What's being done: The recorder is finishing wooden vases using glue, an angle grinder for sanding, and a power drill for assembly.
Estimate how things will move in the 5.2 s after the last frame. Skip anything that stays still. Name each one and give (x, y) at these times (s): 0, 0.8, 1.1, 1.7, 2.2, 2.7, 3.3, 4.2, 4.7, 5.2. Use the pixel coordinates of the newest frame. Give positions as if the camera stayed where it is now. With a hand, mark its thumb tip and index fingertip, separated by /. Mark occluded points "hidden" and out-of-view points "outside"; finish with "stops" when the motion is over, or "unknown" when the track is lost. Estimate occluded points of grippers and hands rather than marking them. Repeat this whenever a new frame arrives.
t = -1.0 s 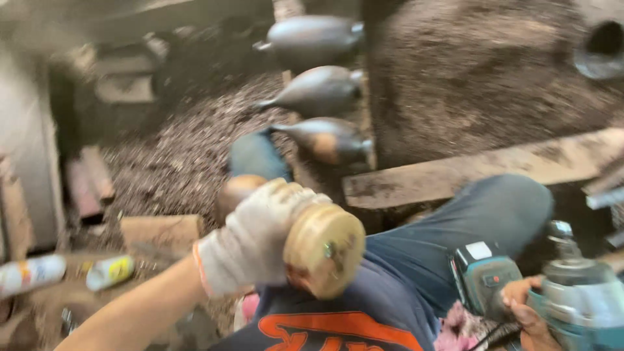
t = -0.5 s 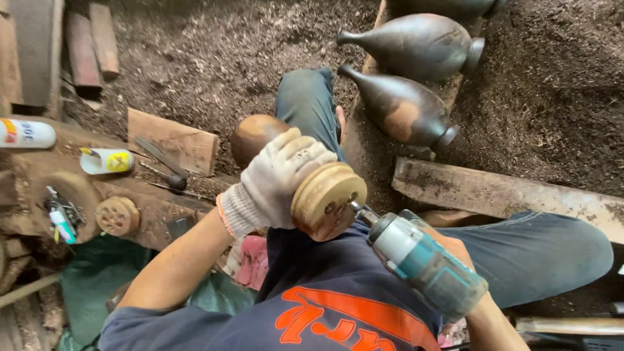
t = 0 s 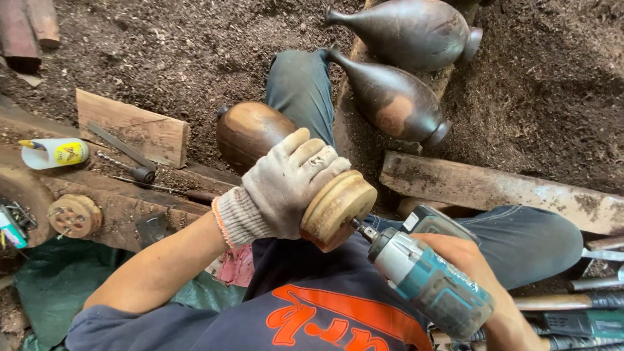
brown wooden vase with round wooden mounting block: (291, 174) (298, 166) (296, 165) (299, 161) (299, 162) (300, 163) (296, 165) (299, 163) (301, 163) (299, 155)
teal cordless impact driver: (431, 278) (441, 285) (445, 268) (436, 254) (451, 272) (452, 280) (430, 274) (434, 273) (455, 282) (422, 262)
left hand: (329, 216)/(353, 165) (334, 209)/(354, 157) (340, 212)/(350, 156) (347, 204)/(356, 157) (339, 209)/(354, 153) (336, 210)/(360, 160) (336, 204)/(358, 161) (348, 200)/(353, 152) (340, 200)/(353, 142) (331, 196)/(345, 131)
right hand: (416, 272)/(409, 239) (424, 287)/(419, 248) (420, 281)/(417, 241) (415, 268)/(412, 233) (425, 281)/(421, 245) (418, 287)/(416, 252) (412, 279)/(407, 244) (409, 282)/(404, 253) (421, 288)/(413, 250) (409, 266)/(402, 233)

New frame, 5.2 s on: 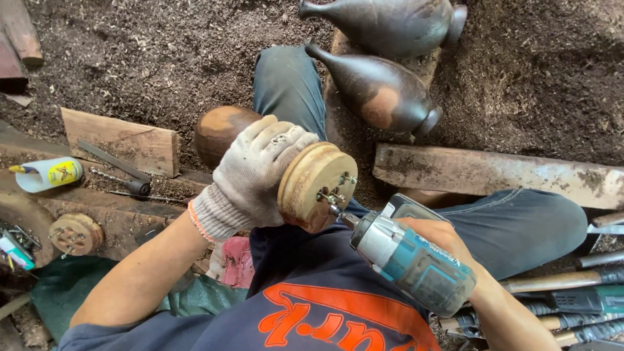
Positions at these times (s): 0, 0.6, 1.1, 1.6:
brown wooden vase with round wooden mounting block: (273, 164) (264, 157) (254, 158) (249, 158)
teal cordless impact driver: (411, 258) (408, 245) (417, 253) (377, 259)
left hand: (311, 202)/(318, 135) (314, 192)/(311, 135) (305, 192)/(292, 136) (264, 181)/(257, 131)
right hand: (398, 264)/(390, 230) (395, 258)/(392, 233) (405, 270)/(398, 234) (377, 261)/(361, 216)

